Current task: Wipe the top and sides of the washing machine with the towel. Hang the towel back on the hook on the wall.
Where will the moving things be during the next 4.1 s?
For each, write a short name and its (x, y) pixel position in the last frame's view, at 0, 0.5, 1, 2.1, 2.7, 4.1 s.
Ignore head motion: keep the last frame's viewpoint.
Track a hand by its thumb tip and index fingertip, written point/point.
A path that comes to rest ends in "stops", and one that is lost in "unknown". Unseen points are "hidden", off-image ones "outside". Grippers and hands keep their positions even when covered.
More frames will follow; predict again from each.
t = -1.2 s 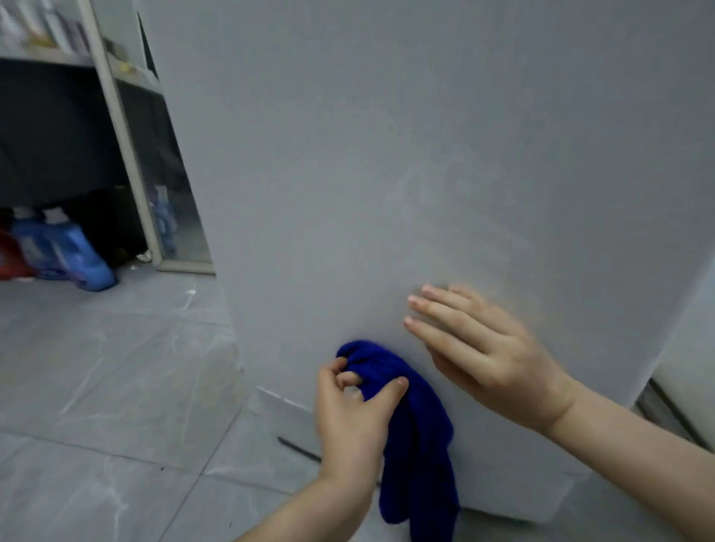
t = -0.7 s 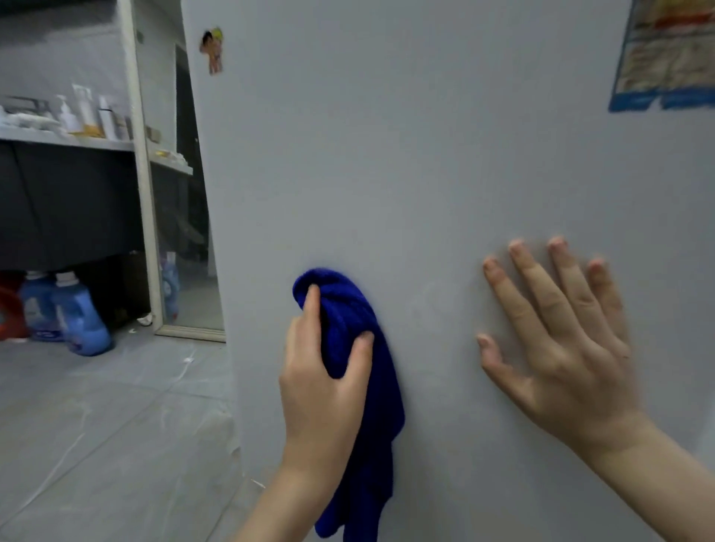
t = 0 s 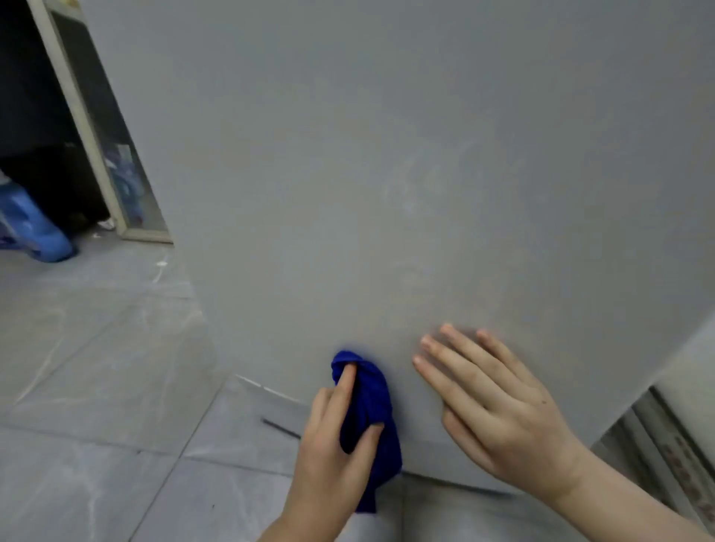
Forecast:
blue towel: (369, 422) outside hidden hidden hidden hidden
left hand: (378, 430)/(357, 360) outside/(222, 512) unknown
right hand: (452, 387)/(425, 345) outside/(405, 459) unknown

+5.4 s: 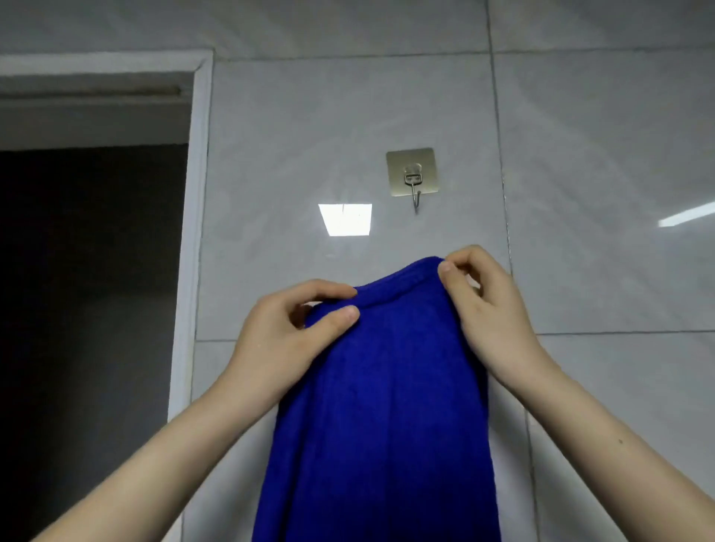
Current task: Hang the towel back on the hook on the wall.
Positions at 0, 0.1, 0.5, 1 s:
blue towel: (385, 425) (390, 384) (435, 342) (430, 368)
left hand: (355, 312)/(359, 296) (370, 255)/(370, 244) (389, 186)/(387, 190) (417, 234)/(426, 244)
right hand: (443, 264)/(436, 279) (452, 213)/(446, 227) (461, 178)/(457, 186) (443, 241)/(437, 266)

